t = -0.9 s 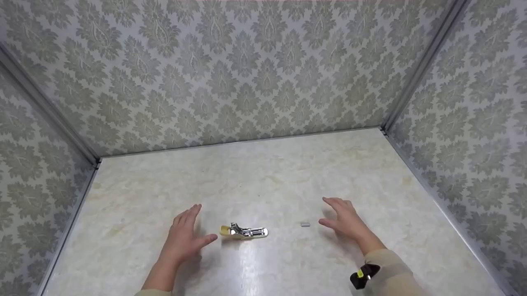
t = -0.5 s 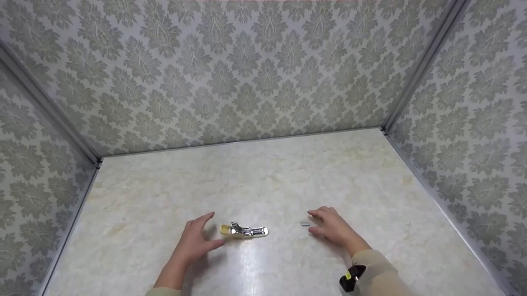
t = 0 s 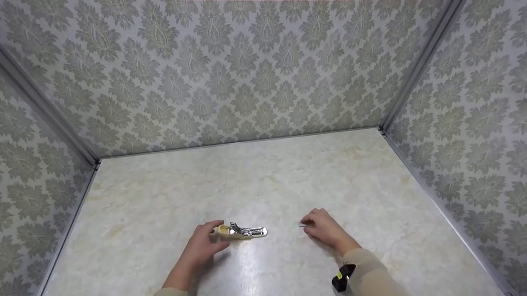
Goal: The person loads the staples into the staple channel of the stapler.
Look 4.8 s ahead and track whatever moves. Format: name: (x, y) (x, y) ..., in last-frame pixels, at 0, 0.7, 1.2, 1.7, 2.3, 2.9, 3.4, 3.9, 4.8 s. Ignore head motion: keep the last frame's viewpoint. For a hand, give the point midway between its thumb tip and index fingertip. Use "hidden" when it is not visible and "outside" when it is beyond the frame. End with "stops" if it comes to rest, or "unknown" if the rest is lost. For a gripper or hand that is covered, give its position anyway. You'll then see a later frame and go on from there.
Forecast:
silver strip of staples: (303, 224) (293, 224) (273, 222) (258, 228) stops
right hand: (298, 223) (289, 221) (270, 221) (257, 227) stops

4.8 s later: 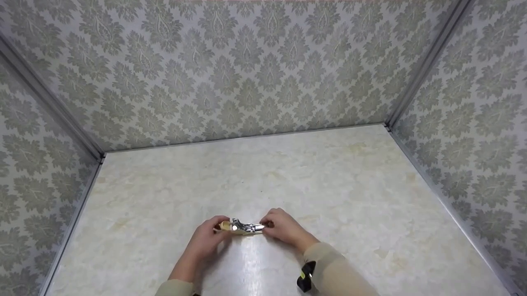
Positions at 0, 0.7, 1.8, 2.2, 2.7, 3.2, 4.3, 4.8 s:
small yellow and metal stapler: (244, 228) (245, 228) (246, 227) (248, 226) (252, 226) (254, 224) stops
left hand: (225, 224) (226, 224) (232, 219) (236, 220) (243, 220) (249, 219) (251, 219) (254, 221)

